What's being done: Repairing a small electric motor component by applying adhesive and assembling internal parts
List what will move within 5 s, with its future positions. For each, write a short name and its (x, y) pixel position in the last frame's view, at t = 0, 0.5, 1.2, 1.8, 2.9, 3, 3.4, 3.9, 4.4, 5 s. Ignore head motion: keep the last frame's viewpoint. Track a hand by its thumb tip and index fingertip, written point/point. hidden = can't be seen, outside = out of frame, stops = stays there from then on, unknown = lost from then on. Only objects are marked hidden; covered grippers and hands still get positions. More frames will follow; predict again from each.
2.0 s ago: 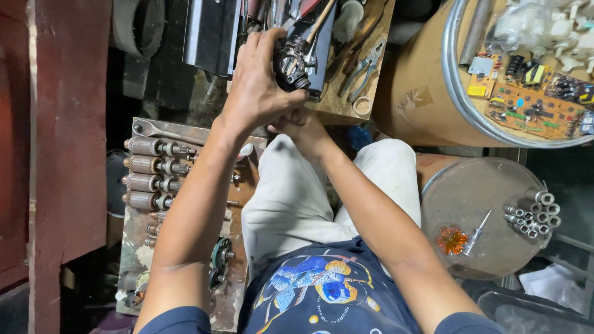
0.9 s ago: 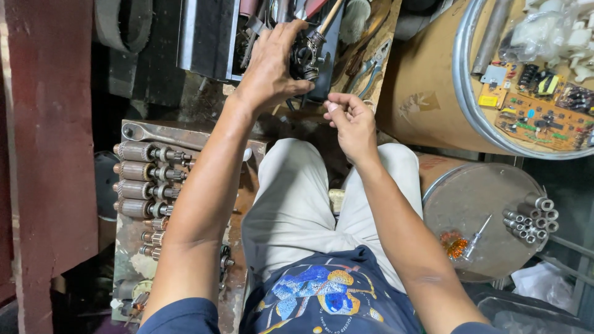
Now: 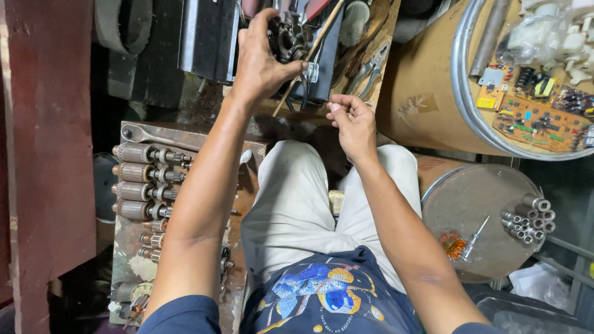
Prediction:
black motor housing with metal parts: (289, 39) (296, 12) (328, 59) (333, 59) (329, 60) (328, 60) (322, 59) (312, 55) (314, 57) (309, 53)
left hand: (302, 67)/(274, 14) (318, 33)/outside (325, 88)/(328, 23) (324, 79)/(332, 22) (323, 84)/(326, 24) (323, 85)/(324, 24) (321, 87)/(317, 25) (318, 83)/(306, 26) (318, 85)/(306, 27) (308, 88)/(326, 58)
right hand: (335, 108)/(332, 100) (337, 114)/(334, 107) (343, 114)/(340, 106) (346, 117)/(343, 110) (348, 118)/(344, 110) (347, 118)/(344, 111) (346, 121)/(343, 112) (347, 121)/(345, 113) (347, 122)/(343, 114) (371, 110)/(373, 100)

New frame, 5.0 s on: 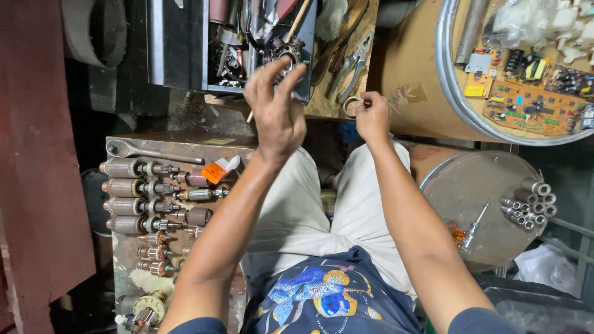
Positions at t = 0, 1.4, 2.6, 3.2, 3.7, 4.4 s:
small roll of masking tape: (353, 107) (336, 277) (346, 279) (347, 277) (342, 270) (352, 279)
left hand: (290, 94)/(304, 63) (349, 274)/(317, 244) (348, 264)/(340, 222) (324, 239)/(336, 215) (323, 232)/(334, 211) (339, 248)/(345, 227)
right hand: (361, 107)/(362, 97) (353, 268)/(353, 249) (349, 281)/(351, 265) (351, 279)/(352, 263) (355, 278)/(353, 261) (364, 271)/(360, 246)

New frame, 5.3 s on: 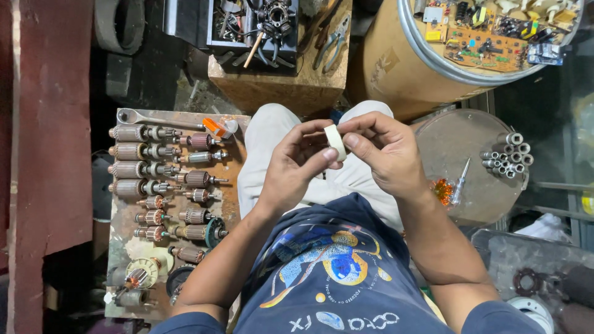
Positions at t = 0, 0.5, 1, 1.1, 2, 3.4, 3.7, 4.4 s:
small roll of masking tape: (334, 143) (323, 135) (325, 138) stops
left hand: (335, 153)/(330, 121) (323, 145)/(309, 117) (337, 156)/(325, 116) (337, 158)/(323, 116) (335, 156)/(323, 117) (331, 157)/(318, 121) stops
right hand: (346, 138)/(343, 126) (337, 150)/(336, 134) (339, 146)/(337, 142) (339, 144)/(337, 142) (340, 145)/(337, 145) (334, 148)/(333, 142) (334, 149)/(333, 147) (335, 147)/(345, 134)

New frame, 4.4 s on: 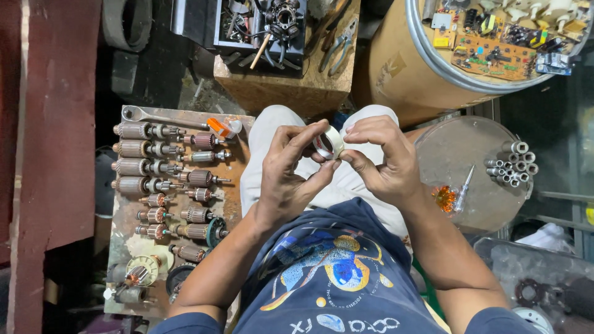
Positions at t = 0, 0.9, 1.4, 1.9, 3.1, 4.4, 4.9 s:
small roll of masking tape: (328, 143) (324, 144) (325, 143) (328, 142) (331, 147) (340, 117) (341, 100)
left hand: (338, 160)/(324, 122) (333, 159)/(323, 122) (335, 159)/(323, 121) (338, 157)/(326, 119) (341, 163)/(333, 122) (271, 57)/(271, 10) (293, 54)/outside
right hand: (341, 149)/(351, 136) (338, 150)/(334, 147) (339, 150)/(335, 151) (341, 149)/(337, 148) (347, 145)/(351, 143) (345, 137)/(354, 108) (346, 118)/(354, 90)

